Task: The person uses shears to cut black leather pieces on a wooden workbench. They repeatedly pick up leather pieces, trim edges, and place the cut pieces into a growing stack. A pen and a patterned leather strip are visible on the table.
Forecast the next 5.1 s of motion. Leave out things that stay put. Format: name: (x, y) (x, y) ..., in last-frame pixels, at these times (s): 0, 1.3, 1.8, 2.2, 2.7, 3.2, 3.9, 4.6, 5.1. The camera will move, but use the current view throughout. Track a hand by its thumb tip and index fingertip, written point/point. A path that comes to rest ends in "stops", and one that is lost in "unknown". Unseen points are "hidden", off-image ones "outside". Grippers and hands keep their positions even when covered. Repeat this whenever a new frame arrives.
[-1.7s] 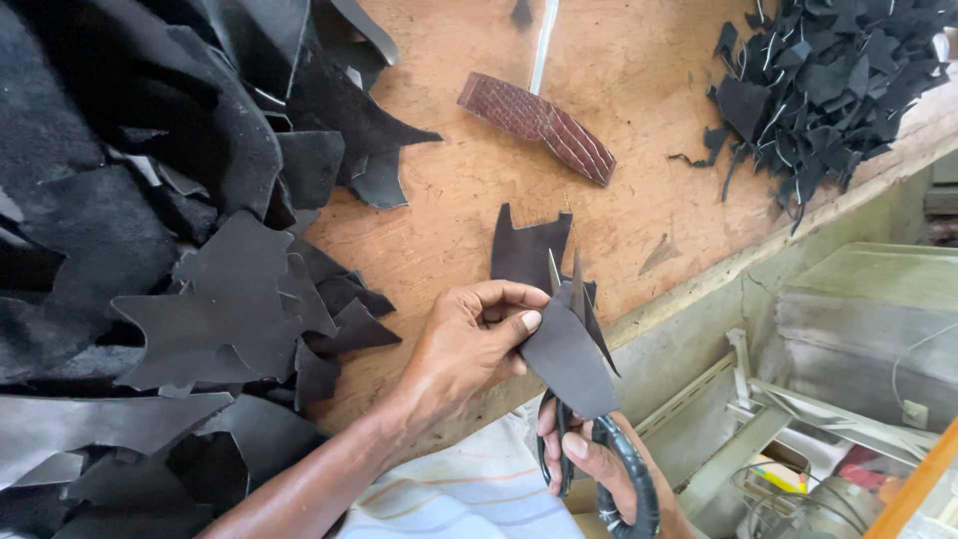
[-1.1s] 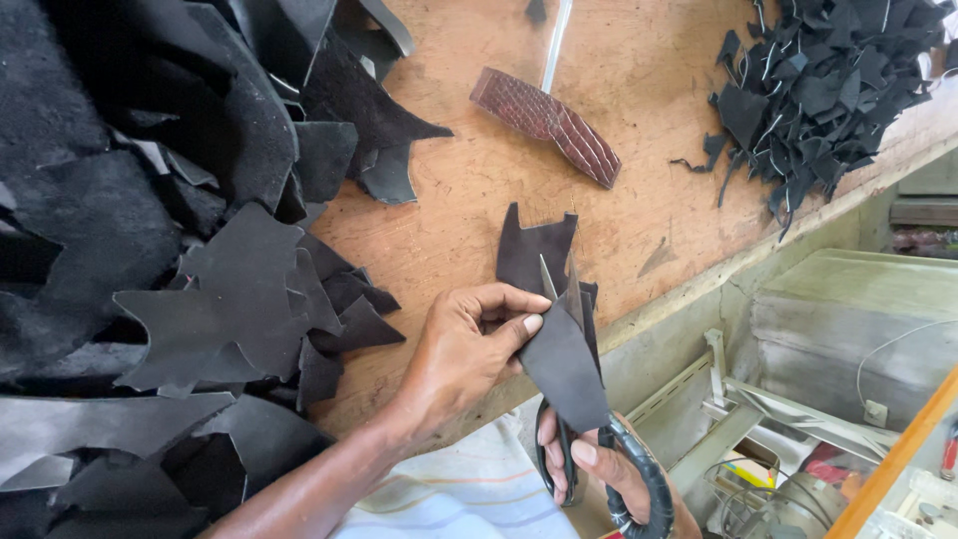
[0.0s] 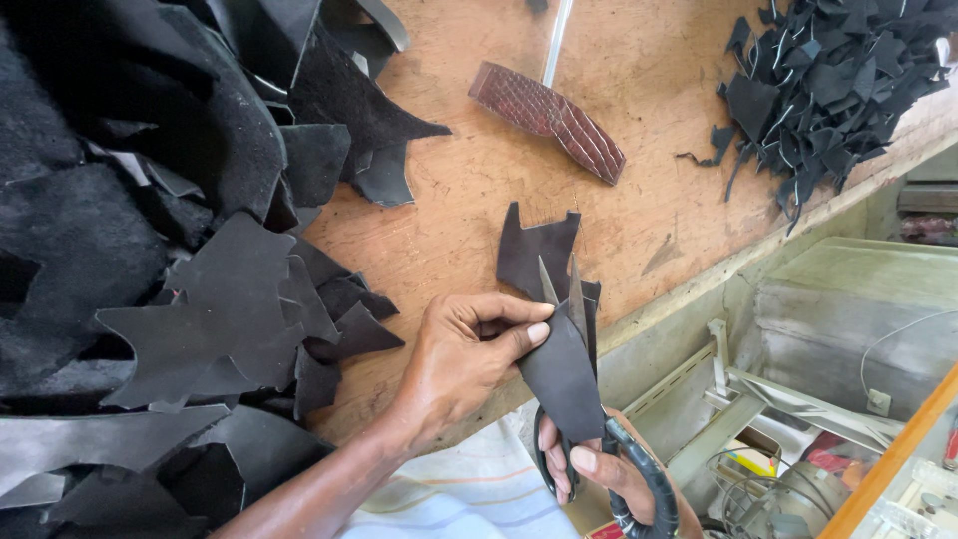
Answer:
black-handled metal shears: (585, 404) (584, 402) (585, 400) (583, 398) (584, 405) (653, 200) (652, 177) (657, 183) (657, 183)
tapered black leather piece: (563, 374) (573, 373) (572, 369) (568, 369) (562, 371) (551, 329) (498, 334) (474, 326) (439, 277)
left hand: (544, 330)/(550, 313) (546, 324)/(552, 305) (544, 319)/(553, 299) (541, 319)/(552, 295) (536, 320)/(549, 295) (523, 312)/(529, 276) (475, 314)/(476, 296) (445, 307)/(453, 282) (450, 318)/(451, 220)
right hand: (582, 454)/(547, 439) (556, 440)/(546, 413) (554, 435)/(549, 421) (553, 437)/(551, 435) (557, 439)/(560, 445) (622, 235)/(657, 237) (607, 235)/(626, 206) (533, 299)/(567, 235) (547, 306)/(554, 244)

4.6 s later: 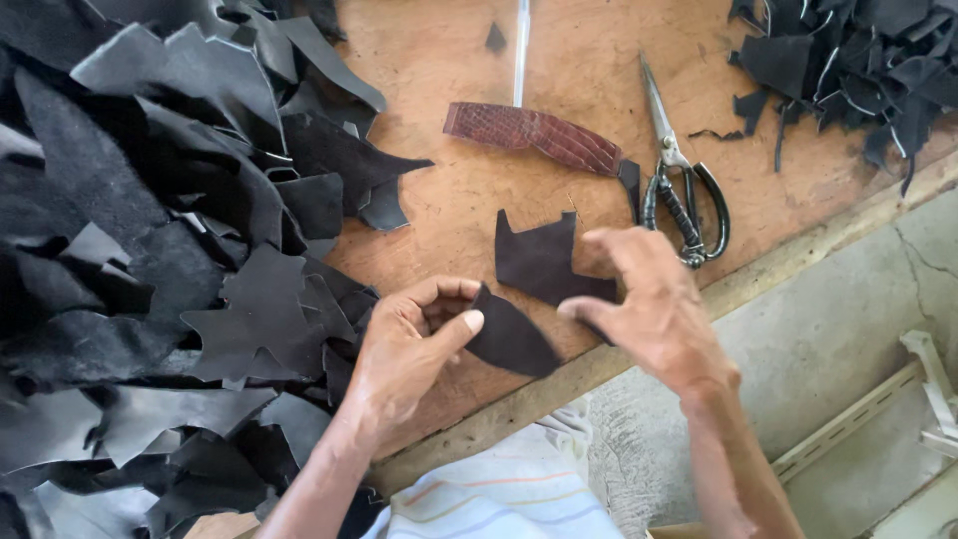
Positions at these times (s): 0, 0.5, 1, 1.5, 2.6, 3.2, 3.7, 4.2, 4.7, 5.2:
tapered black leather piece: (509, 335) (463, 294) (468, 267) (462, 262) (458, 258) (446, 259) (455, 273) stops
left hand: (478, 319)/(484, 296) (479, 328)/(460, 237) (428, 318)/(481, 289) (433, 340)/(484, 298) (497, 363)/(507, 301) (485, 351)/(503, 298) (476, 359)/(483, 300) (476, 363)/(476, 303) (480, 367)/(480, 310) (479, 369)/(497, 307)
right hand: (568, 306)/(592, 238) (583, 311)/(575, 247) (590, 314)/(566, 278) (590, 328)/(566, 293) (565, 331)/(553, 294) (535, 327)/(507, 273) (536, 315)/(510, 268) stops

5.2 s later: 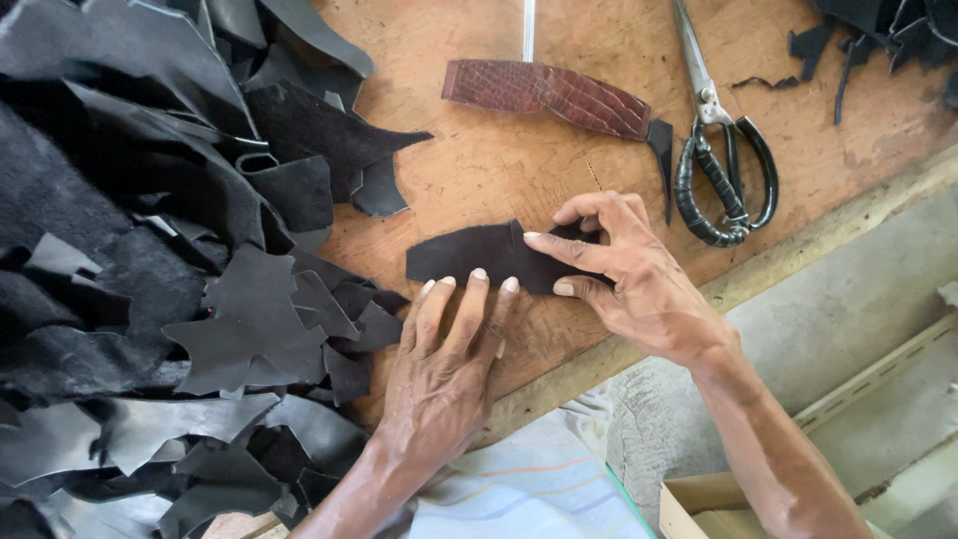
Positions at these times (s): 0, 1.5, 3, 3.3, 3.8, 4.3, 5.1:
black-handled metal shears: (714, 126) (748, 144) (593, 316) (596, 316) (602, 318) (603, 322) (593, 312)
notched black leather piece: (554, 260) (580, 263) (529, 155) (530, 154) (532, 155) (531, 155) (539, 158)
left hand: (493, 352)/(510, 289) (532, 258)/(551, 219) (553, 200)/(548, 167) (554, 203)/(548, 165) (554, 200)/(550, 170) (554, 203)/(552, 170) (545, 194)/(531, 138)
right hand: (559, 295)/(526, 242) (733, 185)/(718, 164) (569, 353)/(583, 351) (570, 351)/(585, 354) (578, 351)/(590, 356) (578, 356)/(593, 364) (567, 348)/(579, 352)

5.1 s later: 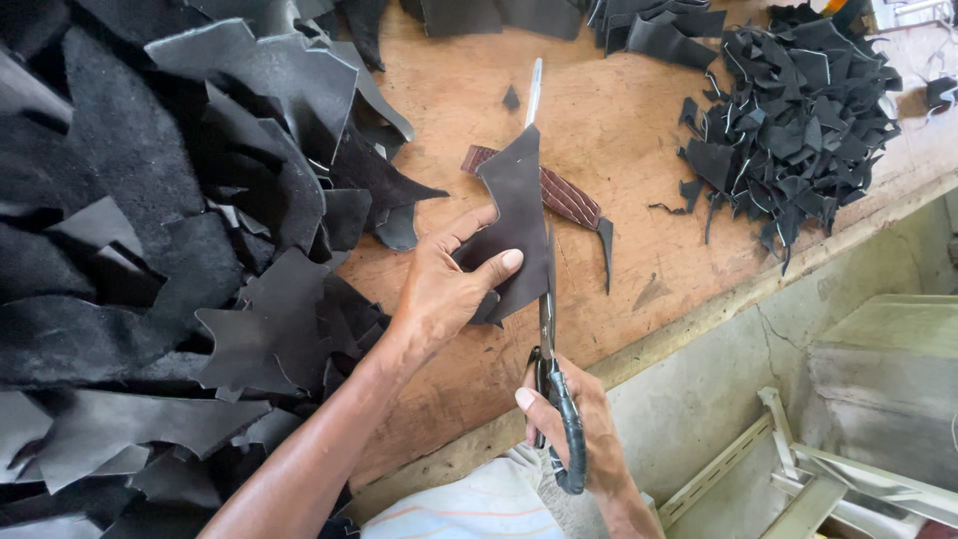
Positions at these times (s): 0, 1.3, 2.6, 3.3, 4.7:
black-handled metal shears: (548, 361) (547, 356) (557, 359) (571, 383) (572, 369)
notched black leather piece: (512, 232) (512, 235) (531, 263) (514, 280) (529, 250)
left hand: (517, 259)/(505, 216) (518, 259)/(504, 209) (527, 278)/(527, 214) (519, 283)/(524, 265) (562, 282)/(554, 279)
right hand: (520, 395)/(528, 401) (522, 392)/(531, 397) (531, 392)/(538, 396) (555, 434)/(553, 416) (545, 400)/(552, 408)

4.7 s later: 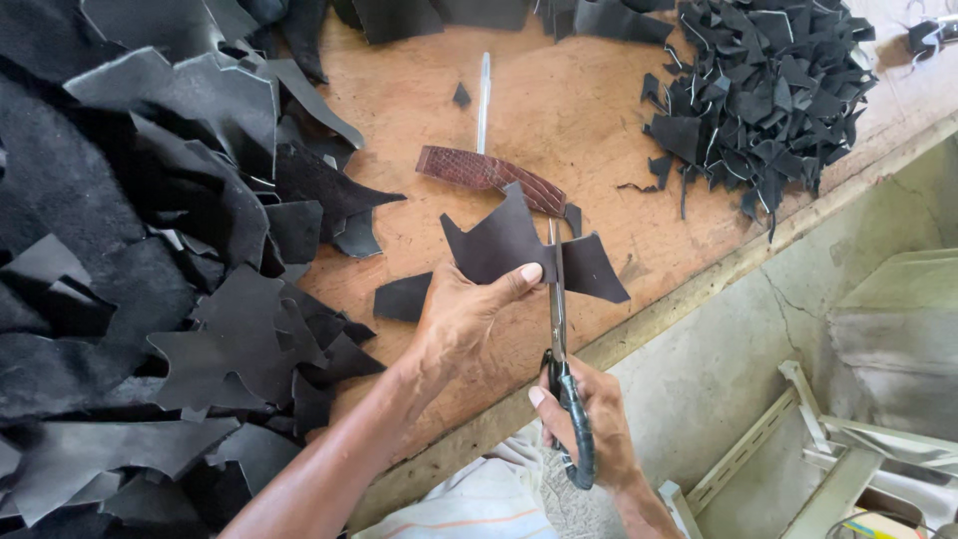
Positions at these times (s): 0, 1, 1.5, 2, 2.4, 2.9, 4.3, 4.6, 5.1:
black-handled metal shears: (560, 359) (563, 364) (559, 361) (559, 359) (564, 348) (514, 217) (582, 228) stops
tapered black leather piece: (404, 298) (404, 298) (404, 298) (404, 298) (404, 298) (404, 298) (419, 303) (420, 303) (425, 296)
notched black leather piece: (501, 244) (521, 260) (522, 274) (513, 284) (522, 307) (419, 217) (506, 314) stops
angular black leather offcut: (594, 269) (594, 269) (594, 269) (594, 269) (594, 269) (539, 238) (634, 237) stops
left hand: (537, 272)/(531, 271) (533, 292)/(539, 281) (532, 274)/(545, 278) (518, 255)/(538, 262) (535, 278)/(549, 285) (402, 224)/(376, 164) (389, 373)/(435, 321) (387, 374)/(437, 324) (307, 327)/(311, 290)
right hand: (535, 394)/(544, 401) (543, 407)/(554, 398) (540, 402)/(549, 397) (536, 393)/(551, 398) (543, 385)/(557, 390) (495, 268)/(534, 257) (497, 349)/(485, 301) (496, 350)/(483, 302) (558, 318)/(558, 276)

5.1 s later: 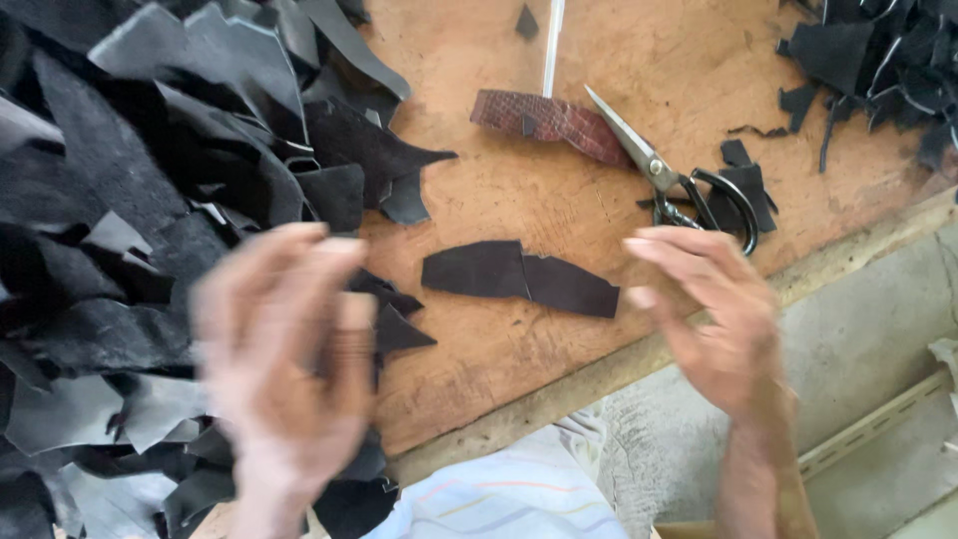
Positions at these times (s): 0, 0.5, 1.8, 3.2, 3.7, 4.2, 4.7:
tapered black leather piece: (474, 269) (474, 269) (503, 259) (519, 252) outside outside outside
notched black leather piece: (572, 286) (572, 286) (530, 283) (571, 169) outside outside outside
left hand: (352, 299)/(351, 263) (212, 273)/(183, 251) (496, 266)/(506, 242) (521, 224)/(520, 198) outside (513, 61)/(512, 58) (502, 127)/(523, 112)
right hand: (631, 294)/(636, 246) (679, 288)/(678, 259) (530, 266)/(540, 249) (553, 224)/(562, 211) (559, 234)/(572, 217) (522, 38)/outside (548, 95)/(556, 85)

